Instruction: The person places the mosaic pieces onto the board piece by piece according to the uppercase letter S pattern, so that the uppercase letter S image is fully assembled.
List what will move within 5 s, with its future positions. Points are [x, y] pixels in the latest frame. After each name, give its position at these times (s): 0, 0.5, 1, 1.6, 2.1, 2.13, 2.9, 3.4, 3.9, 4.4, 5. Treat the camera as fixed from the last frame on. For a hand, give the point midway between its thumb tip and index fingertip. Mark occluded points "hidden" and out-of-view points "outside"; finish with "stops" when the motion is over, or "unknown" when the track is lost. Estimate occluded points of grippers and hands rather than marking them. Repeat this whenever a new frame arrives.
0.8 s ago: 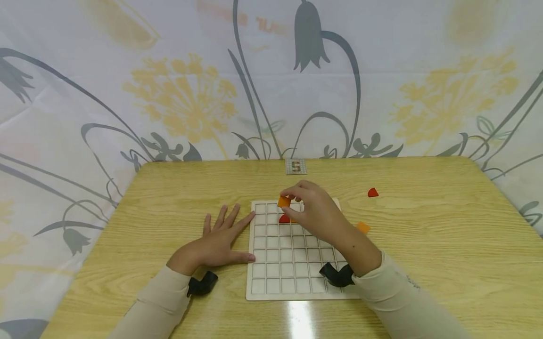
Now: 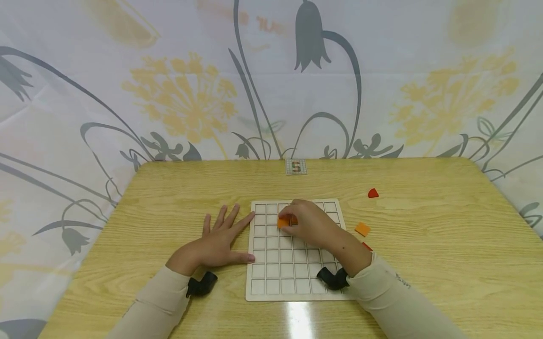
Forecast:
right hand: [281, 225] [284, 229] [283, 230] [283, 230] [283, 230] [283, 230] [317, 215] [356, 209] [372, 191] [370, 196] [369, 196]

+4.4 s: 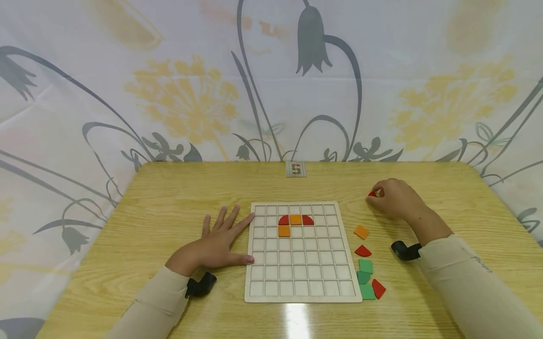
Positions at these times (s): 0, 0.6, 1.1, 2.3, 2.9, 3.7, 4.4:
red quarter-circle tile: [372, 194] [370, 195] [360, 194] [312, 204] [295, 203] [283, 234] [286, 242]
right hand: [369, 198] [369, 199] [357, 196] [312, 205] [295, 206] [284, 236] [288, 243]

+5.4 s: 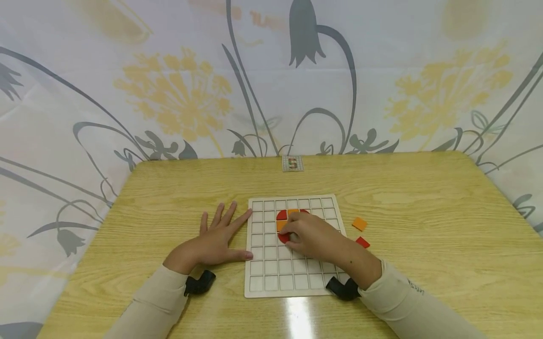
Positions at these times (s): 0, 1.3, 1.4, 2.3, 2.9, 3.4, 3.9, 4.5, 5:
orange square tile: [360, 224] [360, 224] [360, 224] [359, 224] [358, 224] [359, 222] [360, 223] [354, 216] [331, 214]
right hand: [286, 239] [288, 236] [293, 233] [349, 215] [356, 219] [356, 225] [356, 225] [350, 218] [330, 217]

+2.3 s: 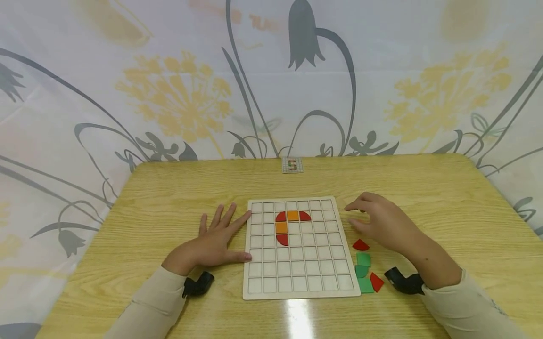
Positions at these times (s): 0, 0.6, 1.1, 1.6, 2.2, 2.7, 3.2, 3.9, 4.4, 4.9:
orange square tile: [358, 226] [357, 226] [359, 224] [359, 225] [353, 218] [330, 216] [307, 219] [297, 234] [297, 239] [296, 240]
right hand: [348, 217] [355, 222] [356, 227] [355, 227] [349, 220] [329, 219] [307, 222] [296, 236] [298, 242] [296, 242]

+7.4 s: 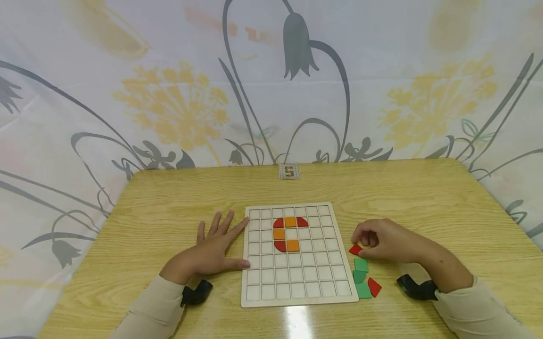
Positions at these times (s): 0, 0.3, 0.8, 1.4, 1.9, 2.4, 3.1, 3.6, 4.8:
red quarter-circle tile: [356, 250] [355, 250] [354, 245] [352, 242] [346, 233] [325, 231] [307, 239] [308, 244] [305, 244]
right hand: [357, 249] [356, 249] [356, 244] [355, 241] [348, 232] [325, 227] [306, 234] [303, 239] [304, 244]

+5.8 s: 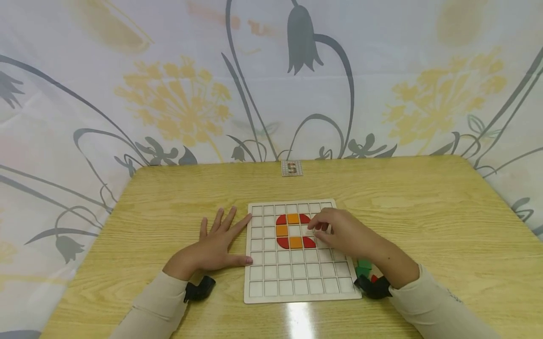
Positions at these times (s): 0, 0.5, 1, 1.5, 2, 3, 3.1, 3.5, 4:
green square tile: [365, 263] [365, 263] [365, 263] [365, 263] [365, 262] [363, 253] [363, 252] [362, 245] [342, 237]
right hand: [314, 233] [346, 226] [361, 242] [363, 257] [364, 262] [361, 254] [361, 252] [360, 246] [341, 240]

